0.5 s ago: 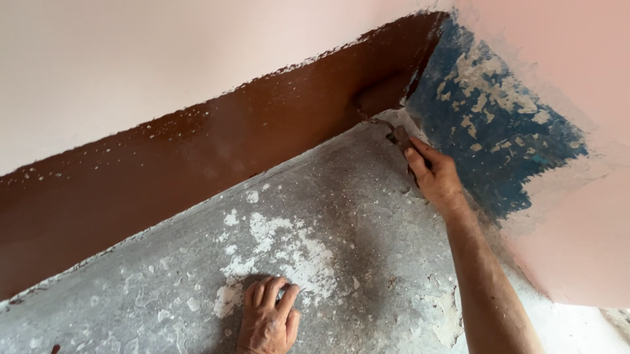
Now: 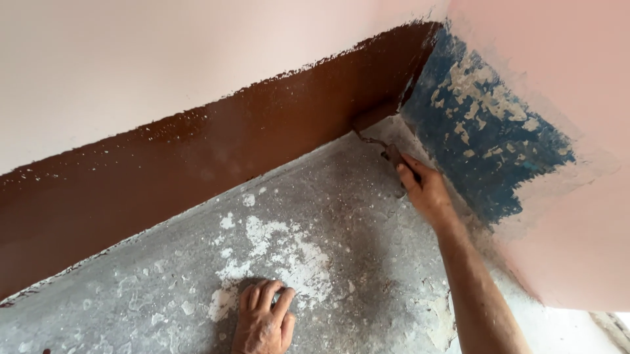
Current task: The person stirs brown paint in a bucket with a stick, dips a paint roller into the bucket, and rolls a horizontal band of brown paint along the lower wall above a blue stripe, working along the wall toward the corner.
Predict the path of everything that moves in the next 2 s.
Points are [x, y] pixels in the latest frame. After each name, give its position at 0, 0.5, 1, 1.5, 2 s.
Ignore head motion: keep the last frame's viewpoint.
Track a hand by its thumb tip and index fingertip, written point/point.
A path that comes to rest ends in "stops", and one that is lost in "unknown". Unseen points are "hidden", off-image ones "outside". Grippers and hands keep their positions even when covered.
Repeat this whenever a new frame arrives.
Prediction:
small paint roller: [372, 136] [409, 89] [442, 97] [510, 214] [412, 173]
right hand: [399, 171]/[401, 158] [421, 146]/[437, 121] [447, 158]/[466, 132] [509, 272]/[536, 249] [433, 231]/[443, 208]

